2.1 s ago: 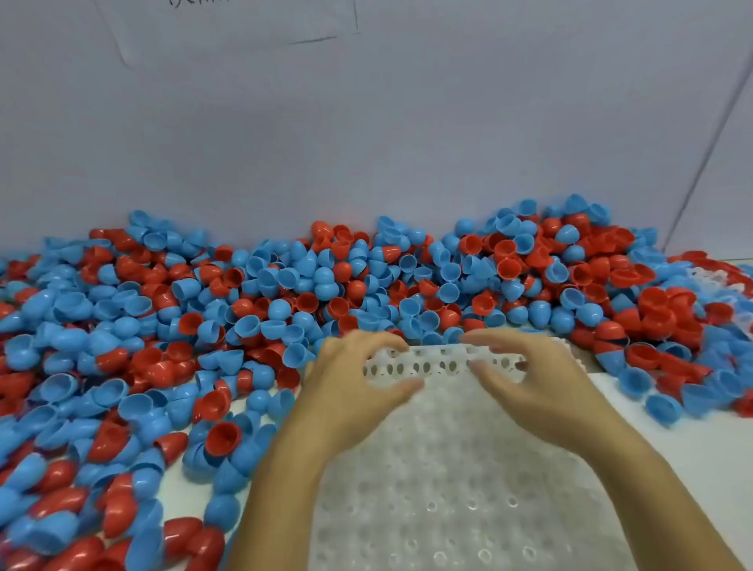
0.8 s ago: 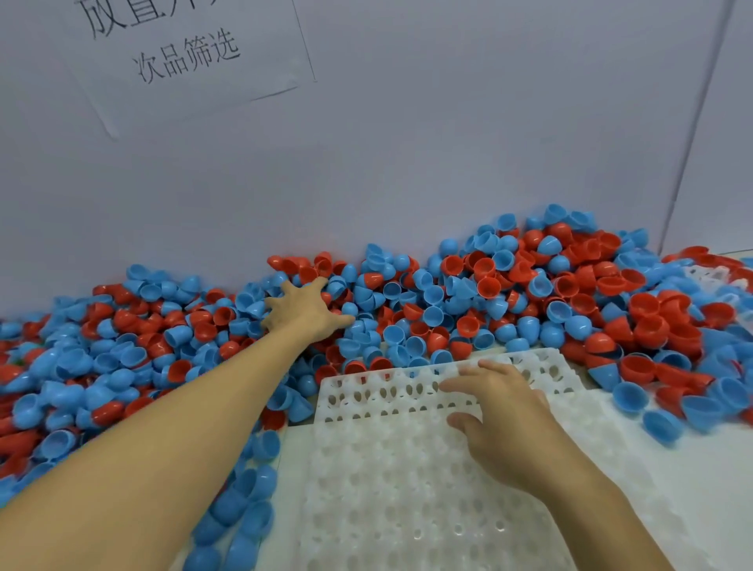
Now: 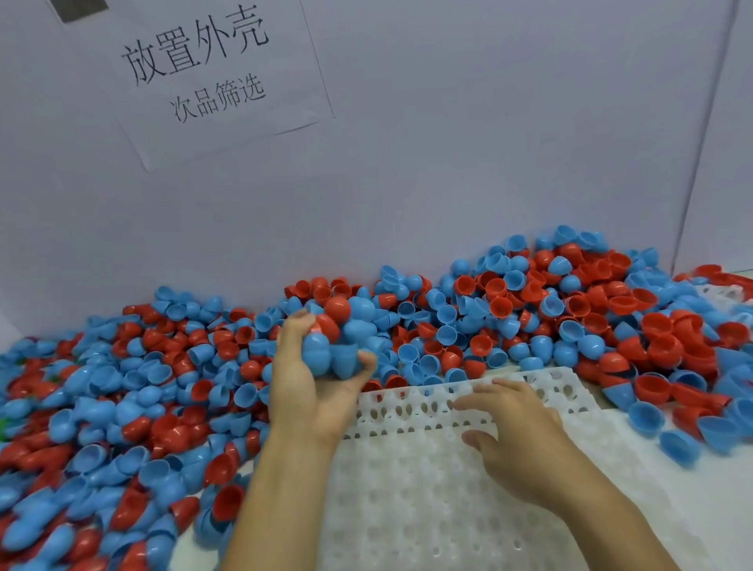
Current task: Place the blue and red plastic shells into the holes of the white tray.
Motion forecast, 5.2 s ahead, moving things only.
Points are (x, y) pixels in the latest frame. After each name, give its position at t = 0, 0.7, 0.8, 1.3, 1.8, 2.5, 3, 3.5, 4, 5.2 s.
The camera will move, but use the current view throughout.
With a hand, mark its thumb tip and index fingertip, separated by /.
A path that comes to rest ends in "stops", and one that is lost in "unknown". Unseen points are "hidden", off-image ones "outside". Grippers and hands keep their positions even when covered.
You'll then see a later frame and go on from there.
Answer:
bunch of blue and red shells: (339, 337) (377, 382) (369, 378) (372, 380) (274, 369) (262, 373) (266, 373) (270, 371) (309, 390) (318, 394)
blue hinged plastic shell: hidden (427, 392) (430, 389) (431, 387) (438, 404) (354, 404) (356, 410) (351, 408) hidden hidden
left hand: (332, 314)/(328, 316) (361, 357)/(367, 334) (346, 356)/(360, 336) (352, 356)/(359, 344) (252, 345)/(255, 342) (243, 350)/(240, 340) (246, 349)/(244, 338) (255, 351)/(260, 333) (312, 366)/(311, 345) (301, 360)/(314, 356)
right hand: (459, 421)/(447, 384) (431, 386)/(426, 372) (436, 378)/(432, 371) (434, 378)/(434, 386) (442, 410)/(419, 393) (356, 394)/(356, 400) (353, 401)/(354, 402) (345, 375)/(341, 374) (325, 382)/(319, 408) (311, 388)/(312, 402)

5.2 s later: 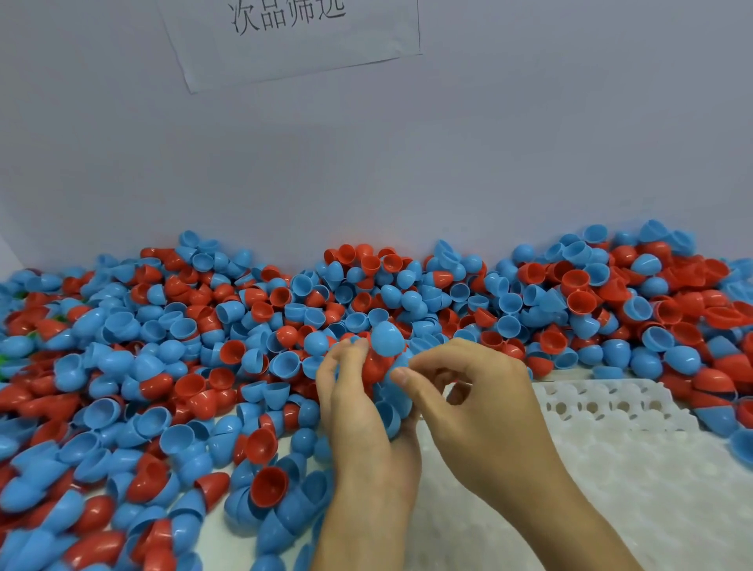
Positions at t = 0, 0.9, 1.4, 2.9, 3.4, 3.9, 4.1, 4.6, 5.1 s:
bunch of blue and red shells: (384, 374) (349, 359) (350, 356) (359, 356) (365, 358) (378, 357) (375, 355) (359, 350) (362, 343)
blue hinged plastic shell: (400, 386) (460, 356) (430, 391) hidden hidden hidden hidden (433, 395) (433, 395)
blue hinged plastic shell: hidden hidden hidden (379, 376) (378, 378) (396, 378) (394, 379) (467, 353) (462, 389)
left hand: (369, 333)/(373, 330) (336, 321)/(323, 308) (338, 317)/(327, 303) (343, 326)/(343, 318) (349, 329)/(349, 321) (363, 330)/(348, 324) (362, 330)/(345, 323) (350, 329)/(336, 321) (351, 323)/(339, 315)
right hand: (391, 368)/(393, 384) (458, 355)/(470, 370) (433, 389)/(429, 379) (376, 383)/(384, 400) (372, 392)/(367, 380) (403, 385)/(389, 392) (401, 388)/(404, 373) (472, 353)/(464, 352) (469, 390)/(463, 387)

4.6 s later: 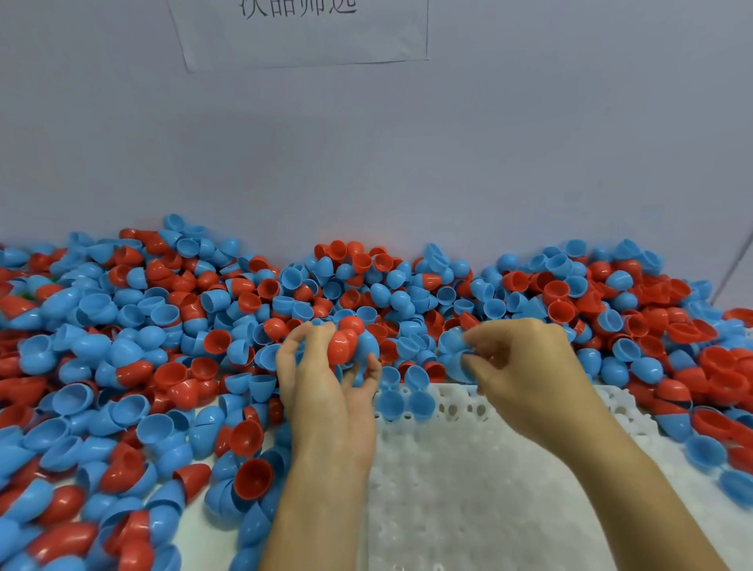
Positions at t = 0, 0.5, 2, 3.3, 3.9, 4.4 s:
bunch of blue and red shells: (351, 346) (355, 339) (382, 344) (378, 347) (383, 344) (386, 345)
blue hinged plastic shell: (456, 354) (448, 389) (456, 393) stops
blue hinged plastic shell: hidden hidden (412, 325) (471, 339) (477, 391) (477, 390)
left hand: (344, 325)/(328, 316) (345, 319)/(333, 310) (385, 320)/(370, 304) (379, 318)/(363, 306) (383, 316)/(368, 301) (391, 321)/(373, 303)
right hand: (461, 354)/(453, 353) (454, 390)/(448, 387) (403, 362)/(410, 318) (477, 341)/(486, 323) (478, 389)/(472, 386) (479, 389)/(466, 366)

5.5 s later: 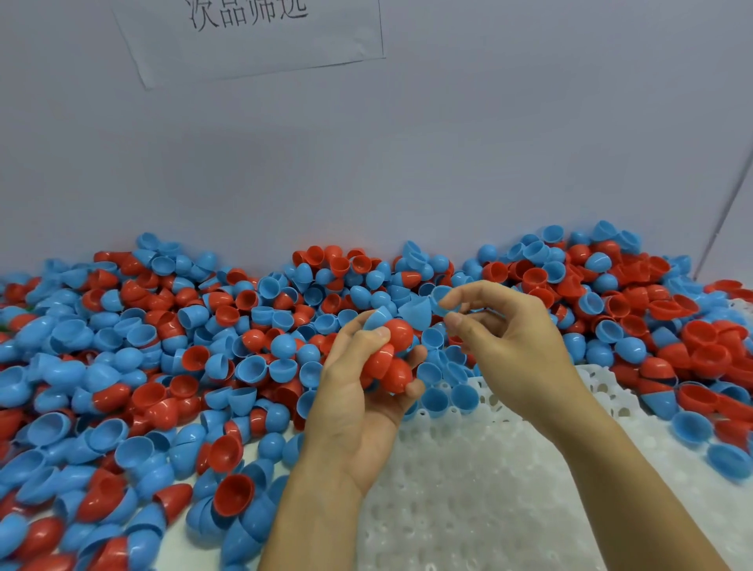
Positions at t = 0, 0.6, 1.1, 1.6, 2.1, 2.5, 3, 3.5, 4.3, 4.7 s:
bunch of blue and red shells: (389, 351) (397, 356) (392, 353) (390, 353) (390, 351) (392, 353) (391, 352) (393, 352) (401, 359) (394, 369)
blue hinged plastic shell: (428, 308) (461, 324) (485, 381) (482, 380) (483, 381) (484, 382) (484, 381) (483, 376) hidden hidden
blue hinged plastic shell: (379, 319) (388, 322) (378, 320) (375, 319) (375, 319) (375, 320) (375, 319) (378, 320) (408, 316) (423, 318)
left hand: (397, 331)/(390, 309) (415, 342)/(401, 306) (407, 339)/(391, 303) (403, 336)/(389, 303) (401, 337)/(388, 302) (403, 337)/(389, 303) (401, 338)/(389, 301) (405, 338)/(392, 305) (443, 353)/(400, 299) (408, 340)/(412, 317)
right hand: (446, 316)/(437, 311) (457, 316)/(457, 326) (479, 385)/(477, 365) (482, 377)/(483, 386) (483, 386)/(467, 347) (486, 388)/(463, 356) (473, 366)/(459, 344) (455, 374)/(437, 354) (423, 327)/(429, 330) (423, 317)/(417, 337)

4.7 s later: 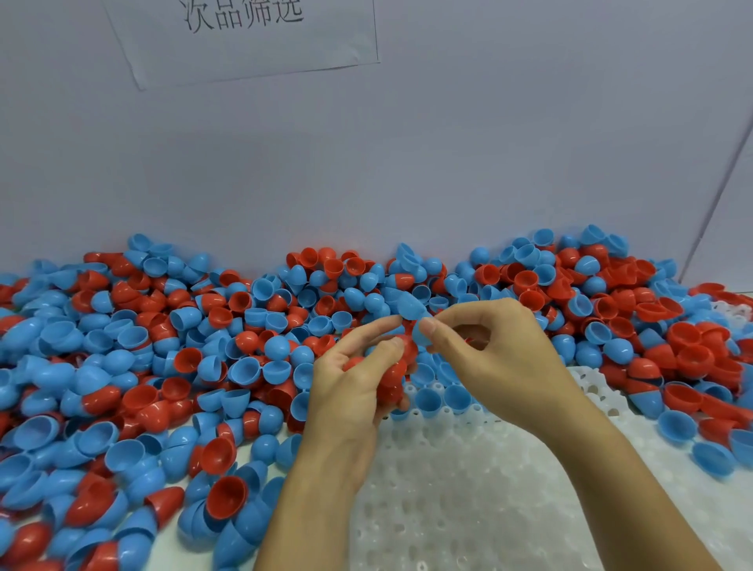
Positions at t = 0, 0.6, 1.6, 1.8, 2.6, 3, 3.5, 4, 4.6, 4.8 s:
blue hinged plastic shell: (416, 319) (424, 331) (506, 380) (504, 379) (511, 383) (517, 386) stops
red hinged plastic shell: hidden hidden hidden hidden (418, 350) (437, 337) (436, 333) (437, 335) (531, 379) (530, 379)
left hand: (402, 341)/(406, 319) (426, 351)/(432, 335) (417, 343)/(423, 328) (414, 344)/(420, 326) (450, 360)/(419, 310) (437, 341)/(413, 307) (425, 352)/(422, 329) (444, 351)/(437, 327) (435, 351)/(428, 330) (439, 349)/(429, 329)
right hand: (417, 318)/(411, 338) (424, 331)/(416, 314) (509, 378)/(497, 367) (503, 381)/(494, 370) (416, 334)/(406, 330) (446, 318)/(427, 315) (461, 326)/(442, 325) (434, 327)/(431, 328) (541, 382)/(520, 368) (541, 381)/(518, 366)

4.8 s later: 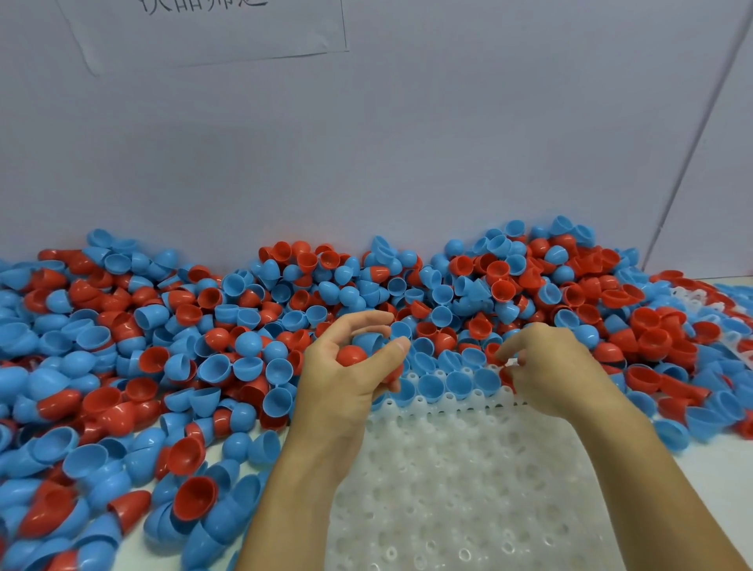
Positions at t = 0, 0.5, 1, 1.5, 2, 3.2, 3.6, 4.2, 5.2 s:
bunch of blue and red shells: (367, 356) (366, 355) (365, 354) (371, 351) (361, 346) (406, 378) (399, 372) (390, 365) (400, 334)
red hinged plastic shell: hidden hidden (377, 357) (373, 350) (385, 342) (433, 325) (442, 331) (540, 361) (533, 365)
left hand: (410, 339)/(400, 319) (405, 335)/(394, 315) (393, 329)/(389, 315) (361, 307)/(394, 313) (364, 307)/(377, 311) (433, 326)/(445, 336) (453, 340)/(460, 340) (392, 328)/(413, 335) (396, 332)/(387, 306)
right hand: (513, 368)/(491, 354) (502, 350)/(483, 335) (451, 354)/(431, 332) (357, 343)/(345, 339) (402, 343)/(375, 311) (447, 330)/(415, 300) (439, 334)/(437, 306) (555, 364)/(521, 336) (487, 314)/(474, 314)

